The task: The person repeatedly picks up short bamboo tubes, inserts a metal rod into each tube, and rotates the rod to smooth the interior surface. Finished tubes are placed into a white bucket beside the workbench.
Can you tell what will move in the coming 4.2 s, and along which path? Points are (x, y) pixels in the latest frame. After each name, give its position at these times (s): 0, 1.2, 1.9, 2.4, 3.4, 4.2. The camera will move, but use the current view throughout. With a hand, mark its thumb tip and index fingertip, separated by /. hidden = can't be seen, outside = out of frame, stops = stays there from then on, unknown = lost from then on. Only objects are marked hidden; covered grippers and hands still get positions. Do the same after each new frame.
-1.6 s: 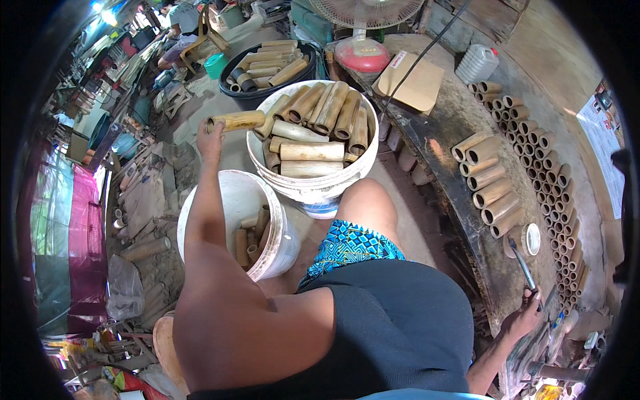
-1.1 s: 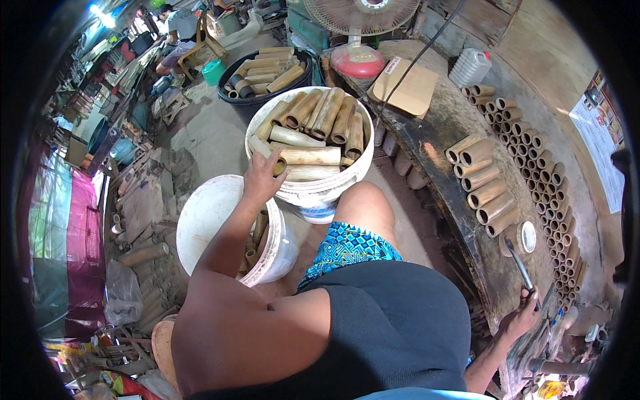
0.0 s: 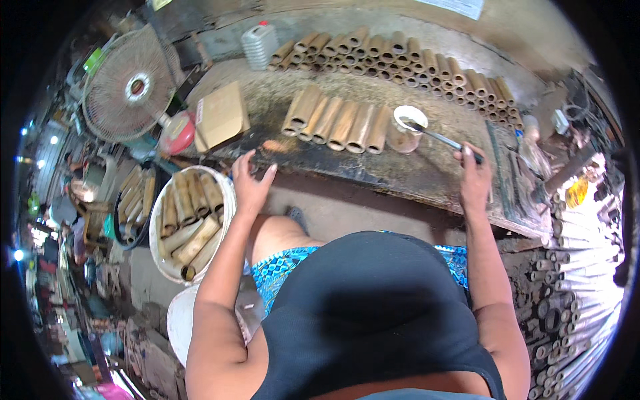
metal-handled brush: (442, 139) (442, 135) (435, 135) (418, 137) (418, 136) (410, 141)
tan bamboo tube: (306, 107) (370, 167) (378, 144) stops
left hand: (273, 169)/(253, 154) (359, 182)/(346, 161) (394, 151)/(376, 131) (393, 153)/(370, 133) (389, 151)/(365, 124) (390, 152)/(367, 132)
right hand: (466, 150)/(464, 144) (452, 145)/(453, 139) (467, 145)/(459, 138) (441, 142)/(437, 135) (434, 146)/(433, 138) (420, 152)/(424, 143)

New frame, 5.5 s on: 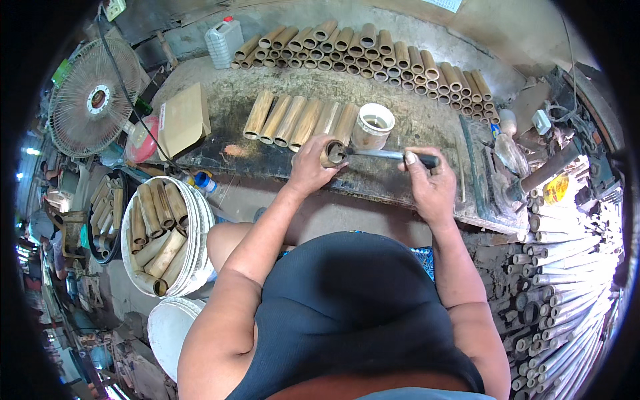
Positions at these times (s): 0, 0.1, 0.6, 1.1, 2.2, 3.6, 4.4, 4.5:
metal-handled brush: (385, 155) (381, 158) (382, 172) (380, 184) (372, 192) (337, 181) (340, 182) (342, 182)
tan bamboo tube: (323, 156) (324, 159) (323, 163) (327, 167) (332, 172) (318, 174) (324, 176) (324, 175)
left hand: (345, 163)/(332, 135) (343, 170)/(337, 141) (342, 177)/(341, 150) (343, 182)/(343, 156) (351, 191)/(341, 161) (340, 185)/(323, 159) stops
right hand: (406, 158)/(407, 151) (397, 163)/(400, 156) (394, 178)/(397, 169) (390, 187)/(394, 178) (379, 196)/(384, 188) (343, 194)/(339, 174) (338, 187)/(340, 171) (339, 188)/(341, 171)

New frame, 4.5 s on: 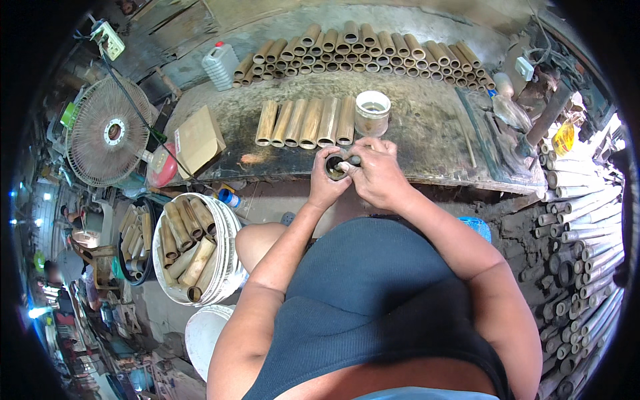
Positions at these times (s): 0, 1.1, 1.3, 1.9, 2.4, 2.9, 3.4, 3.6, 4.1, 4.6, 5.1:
metal-handled brush: (348, 162) (350, 159) (345, 162) (348, 159) (346, 159) (342, 157) (342, 158) (344, 156) (380, 132) (389, 105) (398, 110)
tan bamboo tube: (334, 164) (334, 160) (336, 162) (333, 161) (332, 160) (331, 161) (332, 159) (336, 157) (334, 148) (321, 157) (343, 140)
left hand: (351, 172)/(334, 149) (355, 167)/(334, 147) (355, 166)/(334, 147) (355, 166)/(333, 147) (353, 164)/(330, 146) (349, 166)/(331, 147) (351, 161)/(331, 145) (353, 161)/(335, 143) (350, 162)/(334, 147) (317, 174)/(307, 160) (355, 137)/(334, 117)
right hand: (346, 167)/(345, 152) (350, 167)/(351, 151) (342, 165)/(345, 153) (347, 166)/(348, 154) (346, 165)/(348, 151) (339, 163)/(343, 151) (340, 163)/(342, 151) (341, 160)/(344, 149) (381, 136)/(384, 126) (402, 103)/(405, 100) (409, 113)/(410, 106)

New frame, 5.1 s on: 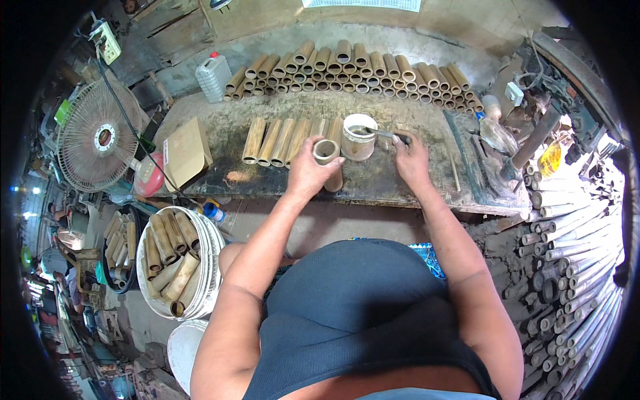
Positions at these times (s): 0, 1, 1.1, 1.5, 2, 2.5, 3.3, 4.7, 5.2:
metal-handled brush: (385, 134) (372, 148) (372, 148) (380, 144) (377, 147) (369, 150) (369, 149) (378, 175) (375, 185)
tan bamboo tube: (329, 163) (340, 163) (340, 163) (339, 161) (337, 162) (335, 163) (334, 161) (324, 179) (326, 177)
left hand: (341, 161)/(321, 140) (354, 163)/(338, 149) (355, 163)/(335, 146) (353, 162)/(330, 140) (354, 163)/(328, 143) (349, 161)/(327, 147) (352, 164)/(330, 149) (343, 187)/(340, 163) (346, 190)/(339, 165)
right hand: (395, 138)/(397, 131) (397, 149)/(390, 144) (397, 149)/(391, 143) (400, 148)/(395, 141) (396, 152)/(392, 144) (387, 157)/(385, 148) (386, 158)/(384, 149) (386, 180)/(388, 172) (386, 187)/(387, 180)

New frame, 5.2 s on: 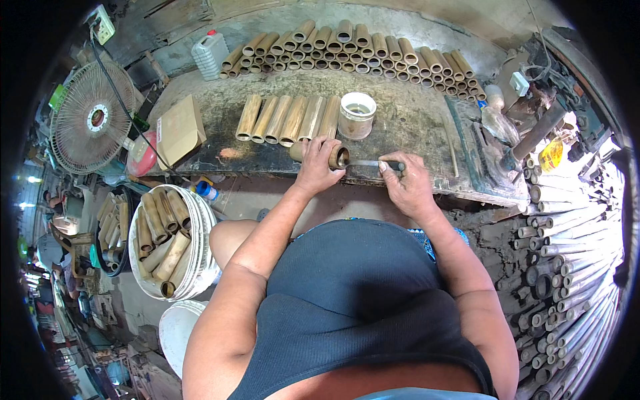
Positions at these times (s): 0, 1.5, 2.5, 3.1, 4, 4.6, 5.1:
metal-handled brush: (371, 164) (364, 171) (353, 172) (340, 180) (320, 172) (321, 169) (323, 164)
tan bamboo tube: (321, 155) (321, 158) (319, 165) (316, 173) (308, 166) stops
left hand: (341, 170)/(335, 143) (340, 168)/(331, 145) (342, 180)/(324, 151) (331, 181)/(318, 158) (326, 174)/(306, 150) (326, 168)/(302, 148) (330, 169)/(310, 148)
right hand: (382, 167)/(383, 160) (375, 174)/(377, 166) (360, 176)/(362, 170) (342, 186)/(344, 174) (317, 180)/(319, 167) (319, 175)/(321, 163) (322, 171)/(323, 156)

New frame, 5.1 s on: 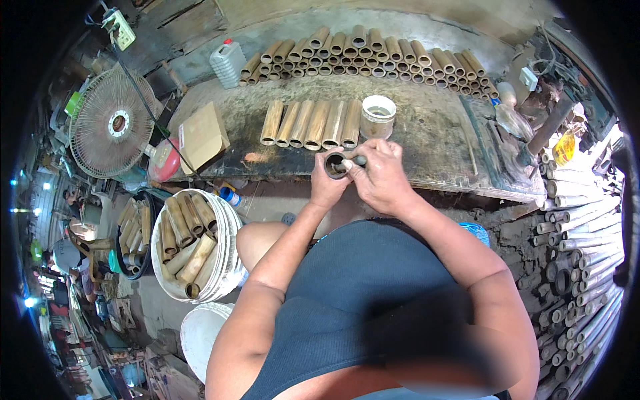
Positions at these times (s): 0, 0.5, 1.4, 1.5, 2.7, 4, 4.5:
metal-handled brush: (351, 163) (355, 164) (359, 161) (358, 160) (367, 152) (408, 114) (400, 111)
tan bamboo tube: (335, 165) (341, 166) (340, 163) (340, 162) (344, 155) (353, 165) (353, 166)
left hand: (355, 170)/(335, 150) (361, 171)/(340, 149) (362, 169)/(342, 151) (361, 168)/(342, 151) (364, 164)/(340, 147) (340, 179)/(326, 166) (341, 182)/(327, 167)
right hand: (350, 170)/(350, 156) (351, 166)/(355, 157) (357, 168)/(360, 156) (355, 167)/(358, 156) (369, 152)/(375, 147) (424, 115)/(425, 115) (413, 111)/(416, 109)

